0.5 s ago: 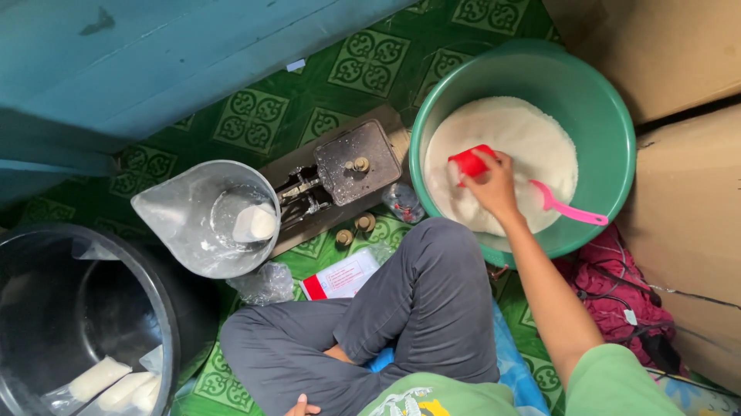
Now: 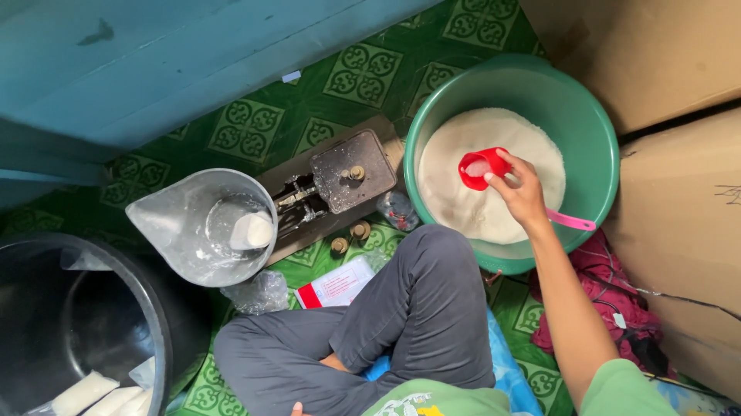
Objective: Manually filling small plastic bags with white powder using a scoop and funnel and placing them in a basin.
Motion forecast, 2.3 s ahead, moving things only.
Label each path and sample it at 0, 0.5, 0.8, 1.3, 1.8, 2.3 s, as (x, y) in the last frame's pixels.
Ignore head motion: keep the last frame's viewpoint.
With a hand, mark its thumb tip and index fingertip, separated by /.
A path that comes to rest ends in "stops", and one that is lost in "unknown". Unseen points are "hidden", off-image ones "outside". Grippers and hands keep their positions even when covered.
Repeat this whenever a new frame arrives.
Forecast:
red plastic cup: (483, 169) (439, 170) (343, 205) (235, 237) (220, 244) (216, 244)
right hand: (485, 177)/(499, 151) (454, 184)/(459, 147) (358, 220)/(356, 177) (253, 262)/(233, 222) (247, 272)/(214, 241) (245, 273)/(207, 244)

